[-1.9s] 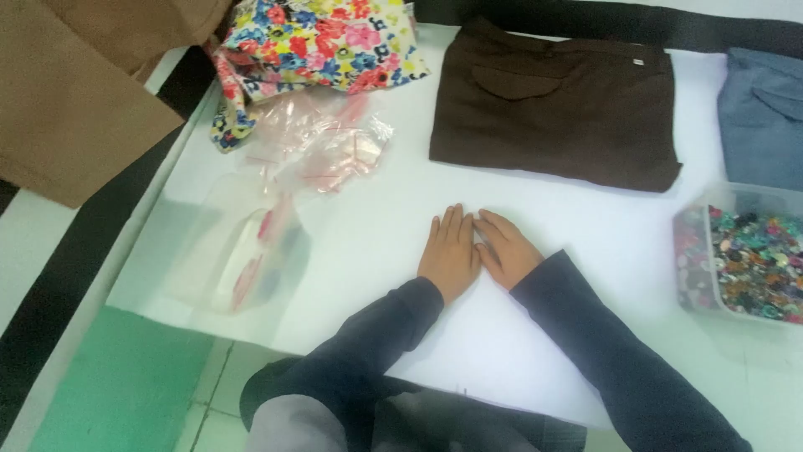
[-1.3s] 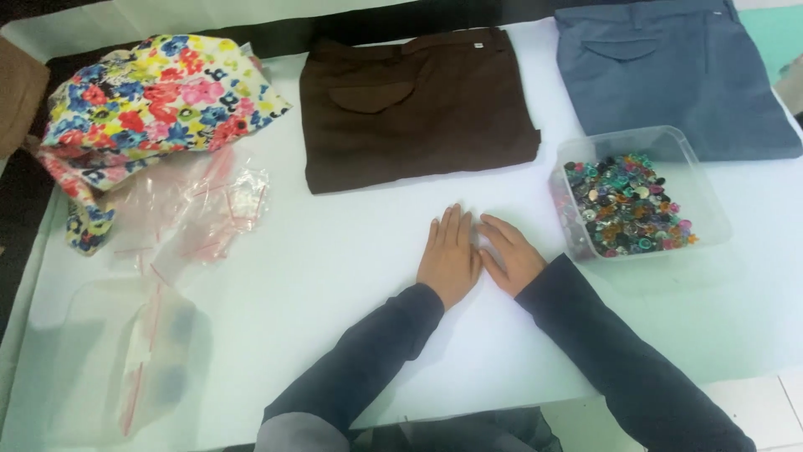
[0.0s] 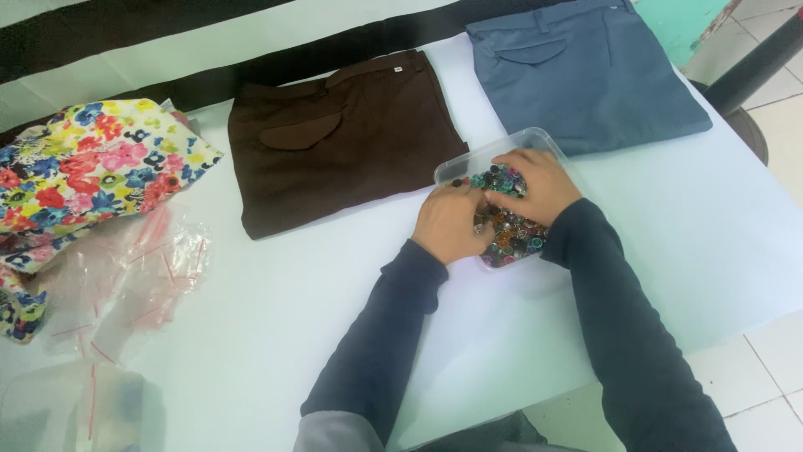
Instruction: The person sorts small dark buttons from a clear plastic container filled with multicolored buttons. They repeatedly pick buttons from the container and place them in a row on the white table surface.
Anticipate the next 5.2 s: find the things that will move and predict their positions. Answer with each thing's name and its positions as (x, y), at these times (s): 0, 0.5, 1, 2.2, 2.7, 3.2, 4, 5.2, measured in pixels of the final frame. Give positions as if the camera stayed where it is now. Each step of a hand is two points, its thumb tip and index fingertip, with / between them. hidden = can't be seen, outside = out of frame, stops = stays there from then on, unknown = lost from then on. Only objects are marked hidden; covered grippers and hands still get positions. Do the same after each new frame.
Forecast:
left hand: (490, 222)/(479, 213) (501, 228)/(480, 192) (485, 211)/(476, 205) (519, 228)/(489, 180) (499, 221)/(489, 200) (491, 204)/(482, 205) (497, 210)/(495, 202) (440, 227)/(440, 224)
right hand: (487, 195)/(492, 161) (490, 219)/(487, 176) (502, 206)/(497, 186) (513, 184)/(502, 170) (502, 212)/(498, 185) (506, 189)/(508, 174) (510, 208)/(502, 200) (443, 231)/(444, 223)

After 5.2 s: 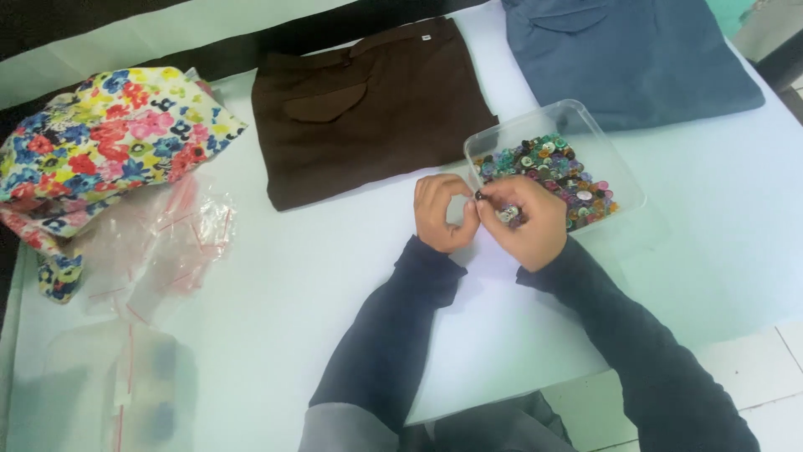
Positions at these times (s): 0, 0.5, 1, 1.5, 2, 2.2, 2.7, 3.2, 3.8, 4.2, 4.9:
small dark button: (479, 196) (408, 239) (404, 223) stops
small dark button: hidden hidden hidden hidden hidden hidden hidden (516, 152) (436, 198) (389, 225) (410, 195)
left hand: (473, 198)/(472, 195) (403, 247)/(398, 239) (390, 232)/(384, 225) (390, 234)/(389, 223) (486, 224)/(483, 207) (520, 191)/(516, 179) (496, 185)/(499, 181) (519, 177)/(516, 162) (439, 238)/(435, 225) (381, 235)/(382, 227) (404, 185)/(421, 170)
right hand: (477, 202)/(479, 193) (411, 244)/(404, 234) (409, 227)/(398, 220) (411, 231)/(404, 218) (507, 203)/(488, 200) (547, 155)/(526, 152) (522, 187)/(520, 178) (515, 155)/(524, 154) (432, 231)/(427, 229) (412, 248)/(396, 229) (409, 230)/(407, 220)

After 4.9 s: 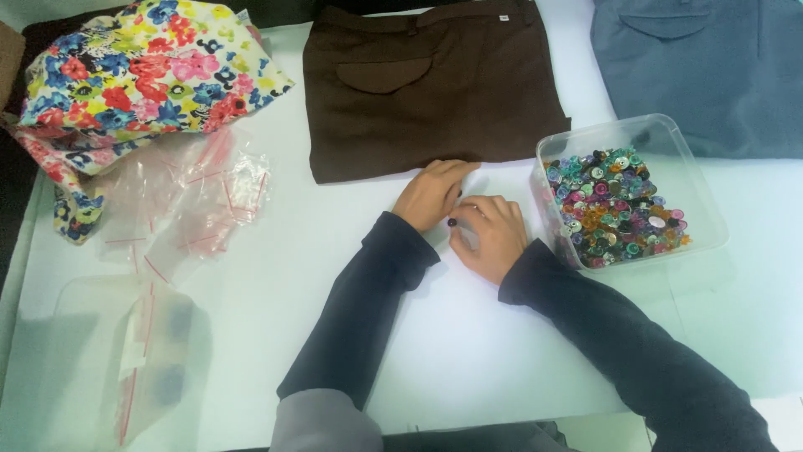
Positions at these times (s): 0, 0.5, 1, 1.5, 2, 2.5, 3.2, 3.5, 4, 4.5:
small dark button: (452, 222) (453, 216) (434, 203) (442, 209) stops
small dark button: (459, 192) (460, 187) (461, 197) (461, 206) (466, 210) (461, 210) stops
left hand: (456, 180)/(476, 168) (455, 220)/(455, 210) (438, 210)/(439, 196) (444, 217)/(442, 206) (442, 220)/(440, 209) (440, 221)/(437, 210) (439, 219)/(435, 205) (441, 225)/(435, 196) (535, 252)/(540, 223) (582, 237)/(584, 231)
right hand: (453, 230)/(452, 218) (479, 209)/(467, 186) (463, 214)/(459, 205) (464, 212)/(458, 204) (462, 216)/(459, 208) (456, 216)/(454, 208) (454, 220)/(455, 210) (457, 223)/(456, 207) (546, 259)/(535, 253) (605, 254)/(609, 234)

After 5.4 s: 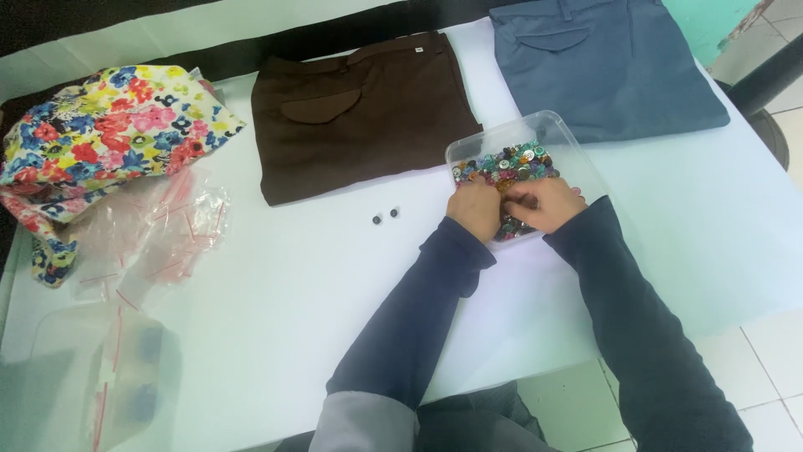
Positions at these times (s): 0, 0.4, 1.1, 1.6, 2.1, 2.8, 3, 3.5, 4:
left hand: (489, 215)/(487, 206) (491, 211)/(487, 199) (491, 201)/(491, 201) (502, 192)/(493, 193) (407, 206)/(404, 192) (346, 236)/(353, 227) stops
right hand: (506, 207)/(502, 199) (503, 211)/(503, 194) (494, 216)/(503, 210) (506, 201)/(508, 190) (410, 224)/(404, 198) (380, 227)/(378, 221) (381, 226)/(377, 220) (398, 220)/(387, 211) (407, 222)/(397, 212)

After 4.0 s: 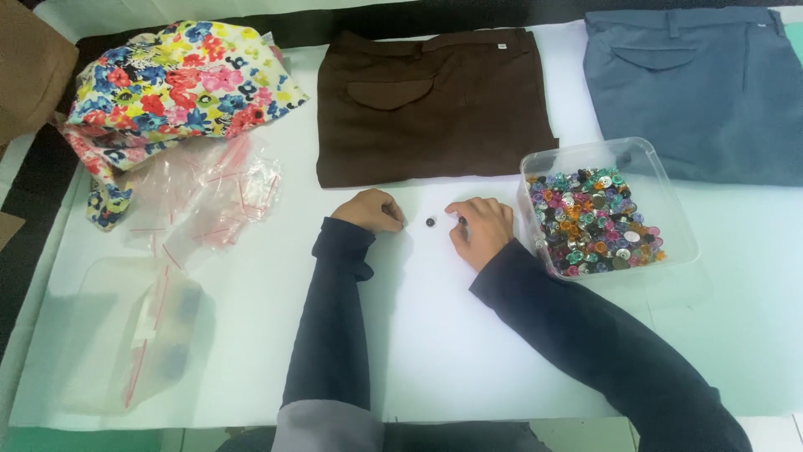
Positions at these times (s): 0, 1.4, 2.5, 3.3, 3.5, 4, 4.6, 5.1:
small dark button: hidden hidden hidden hidden (558, 211) (370, 215) hidden hidden
left hand: (401, 231)/(400, 224) (571, 244)/(572, 221) (571, 227)/(566, 212) (581, 231)/(599, 190) (552, 217)/(568, 187) (374, 221)/(374, 214) (373, 232)/(372, 217) (371, 233)/(368, 216)
right hand: (459, 227)/(449, 215) (584, 259)/(592, 218) (585, 222)/(585, 206) (583, 218)/(591, 205) (554, 221)/(557, 208) (417, 232)/(415, 215) (396, 232)/(400, 223) (396, 232)/(401, 222)

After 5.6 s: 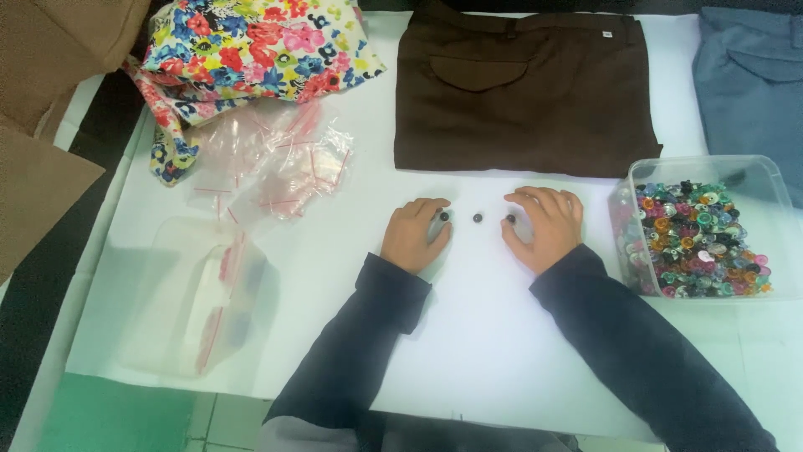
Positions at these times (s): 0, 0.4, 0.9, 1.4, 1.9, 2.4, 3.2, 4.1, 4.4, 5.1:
left hand: (450, 225)/(448, 206) (448, 222)/(448, 211) (455, 230)/(453, 201) (668, 281)/(686, 261) (645, 229)/(645, 216) (641, 226)/(648, 226) (644, 238)/(647, 228) (663, 234)/(653, 223) (686, 220)/(693, 209) (417, 212)/(416, 202)
right hand: (503, 222)/(507, 200) (510, 225)/(515, 215) (531, 241)/(534, 221) (697, 256)/(701, 242) (680, 228)/(675, 209) (678, 233)/(672, 223) (676, 249)/(677, 237) (688, 236)/(680, 233) (713, 216)/(708, 208) (452, 233)/(451, 213)

